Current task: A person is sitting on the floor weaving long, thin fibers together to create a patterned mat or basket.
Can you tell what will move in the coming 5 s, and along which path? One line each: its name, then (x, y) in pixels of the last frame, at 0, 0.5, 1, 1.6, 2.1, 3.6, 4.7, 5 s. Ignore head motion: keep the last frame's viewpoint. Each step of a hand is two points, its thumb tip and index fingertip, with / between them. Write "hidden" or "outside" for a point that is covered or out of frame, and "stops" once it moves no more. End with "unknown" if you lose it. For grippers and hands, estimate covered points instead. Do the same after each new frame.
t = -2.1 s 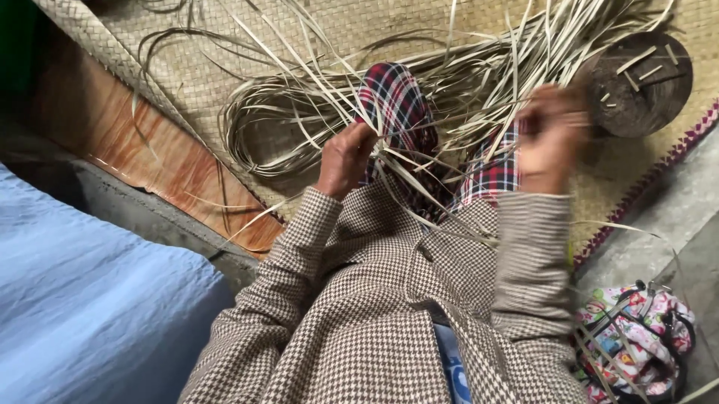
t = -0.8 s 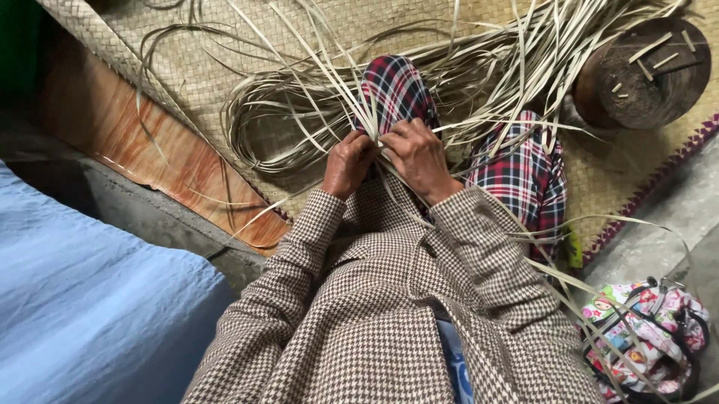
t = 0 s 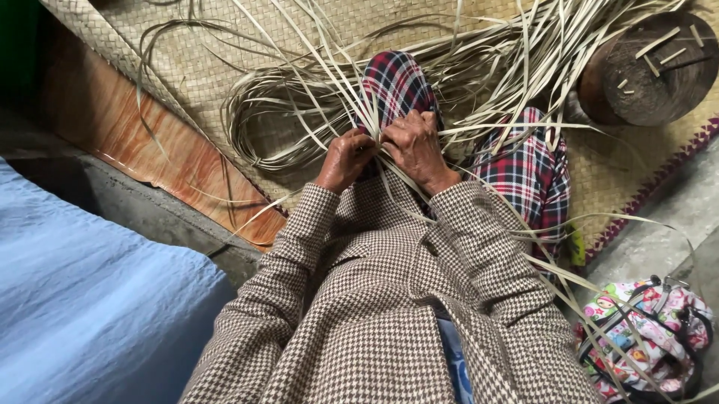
right hand: (381, 145)/(385, 142) (382, 145)/(388, 142) (362, 145)/(365, 137) (372, 185)/(377, 187) (387, 185)/(386, 184) (383, 152)/(384, 153) (378, 135)/(393, 132) (375, 139)/(379, 134)

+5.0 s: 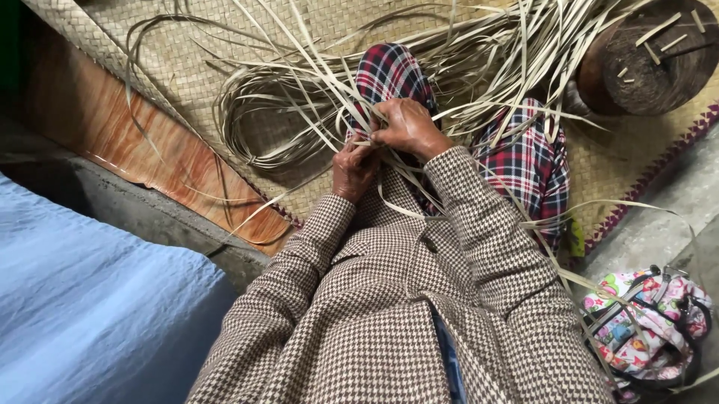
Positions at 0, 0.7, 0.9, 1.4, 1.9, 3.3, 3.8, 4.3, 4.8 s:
partly woven bunch of pale fiber strips: (372, 137) (371, 134) (372, 133) (371, 135) (383, 146) (382, 140) stops
right hand: (372, 136)/(376, 131) (366, 135)/(359, 124) (368, 135)/(360, 123) (371, 142)/(361, 127) (393, 166)/(392, 161) (396, 133)/(404, 130) (384, 122)/(394, 129) (387, 141)/(393, 142) (394, 143)/(394, 140)

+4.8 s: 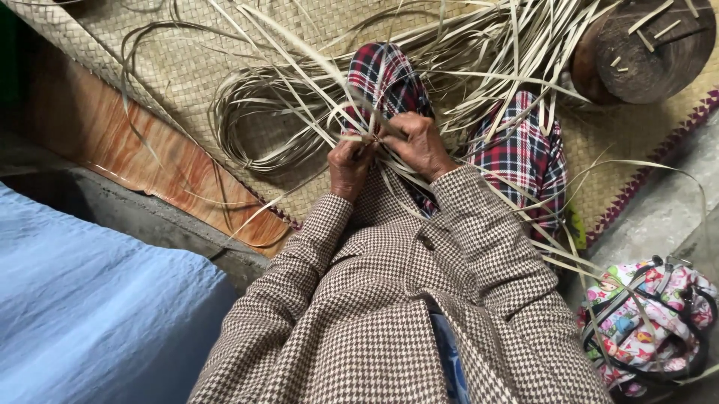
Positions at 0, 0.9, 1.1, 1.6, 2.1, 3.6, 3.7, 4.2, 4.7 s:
partly woven bunch of pale fiber strips: (374, 136) (376, 141) (376, 142) (373, 148) (372, 148) (371, 155) (371, 156) (368, 153) (374, 150)
left hand: (377, 144)/(371, 144) (378, 143)/(372, 144) (374, 138)/(370, 142) (339, 89)/(338, 93) (185, 64)/(185, 59) (227, 18)/(207, 4) (215, 40)/outside (362, 156)/(352, 151) (380, 150)/(372, 139)
right hand: (385, 141)/(385, 138) (377, 178)/(392, 131) (384, 168)/(388, 143) (385, 162)/(388, 153) (381, 156)/(386, 156) (385, 166)/(383, 162) (385, 165)/(383, 162) (385, 163)/(385, 157) (391, 164)/(387, 156)

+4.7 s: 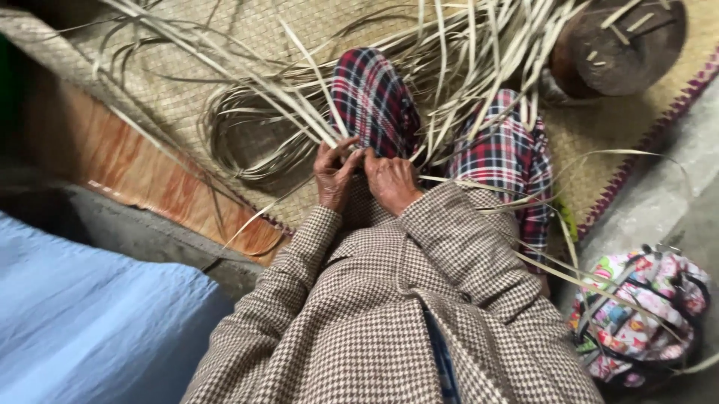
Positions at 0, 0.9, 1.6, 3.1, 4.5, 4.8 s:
single long pale fiber strip: hidden hidden hidden (525, 93) (489, 65) (452, 87)
left hand: (363, 153)/(354, 143) (361, 154)/(358, 154) (359, 152)/(355, 143) (357, 154)/(356, 151) (370, 163)/(338, 141) (369, 160)/(331, 141)
right hand: (375, 166)/(371, 159) outside (508, 137)/(509, 125) (499, 133)/(500, 131) (485, 108)/(497, 76) (440, 116)/(457, 88)

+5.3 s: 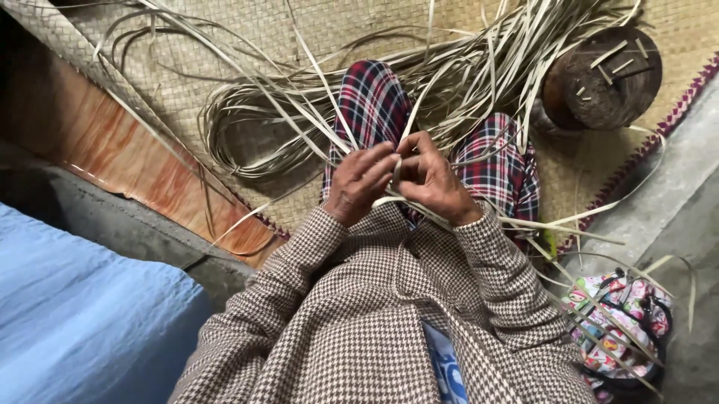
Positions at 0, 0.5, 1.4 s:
single long pale fiber strip: (407, 132) (399, 148) (410, 131)
left hand: (391, 173)/(395, 157) (401, 177)/(404, 170) (381, 147)/(387, 137)
right hand: (399, 185)/(399, 150) (407, 190)/(412, 159) (502, 169)/(499, 155)

